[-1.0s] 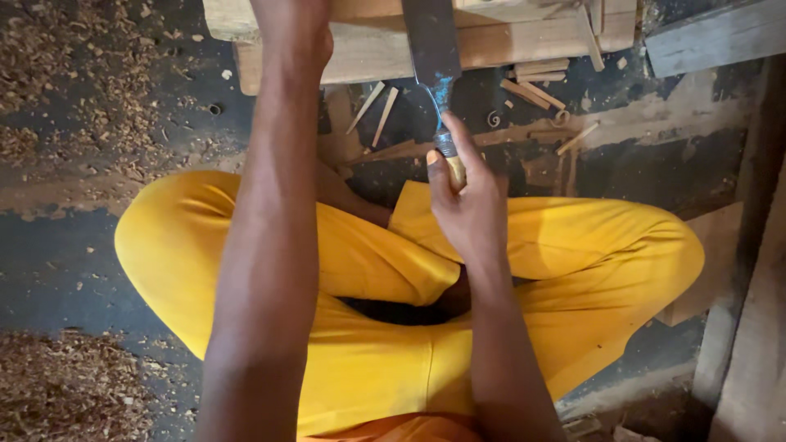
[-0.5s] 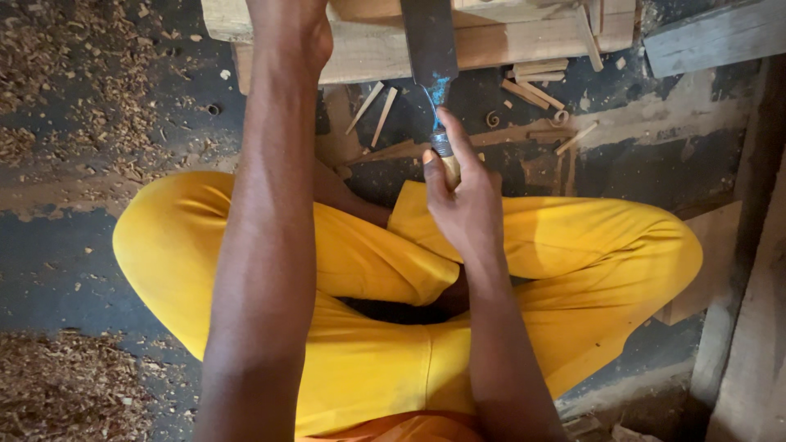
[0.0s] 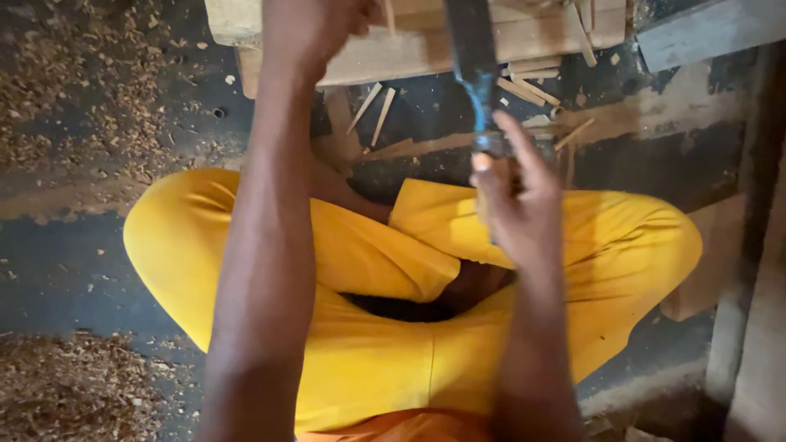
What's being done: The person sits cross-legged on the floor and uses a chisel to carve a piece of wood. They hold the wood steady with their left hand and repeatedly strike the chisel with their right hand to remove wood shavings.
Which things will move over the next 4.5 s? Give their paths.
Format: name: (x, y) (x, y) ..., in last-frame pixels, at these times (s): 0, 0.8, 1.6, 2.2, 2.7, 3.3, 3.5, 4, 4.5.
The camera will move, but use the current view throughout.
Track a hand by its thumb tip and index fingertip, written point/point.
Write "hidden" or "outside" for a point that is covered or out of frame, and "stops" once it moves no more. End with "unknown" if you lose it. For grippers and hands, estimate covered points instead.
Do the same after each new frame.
wide chisel with blue neck and wooden handle: (479, 88) (704, 104) (678, 74) (667, 93) (676, 90) (672, 87) (666, 84) (655, 87) (647, 86)
thin tapered wooden peg: hidden (404, 94) (379, 109) stops
small wooden stick: (547, 129) (547, 129) (547, 129) (547, 129) (549, 129) outside outside hidden hidden
right hand: (482, 166)/(496, 118) (674, 167)/(698, 133) (656, 139)/(679, 112) (643, 153)/(670, 124) (648, 149)/(675, 121) (649, 149)/(672, 119) (646, 149)/(673, 119) (638, 149)/(664, 119) (630, 150)/(657, 121)

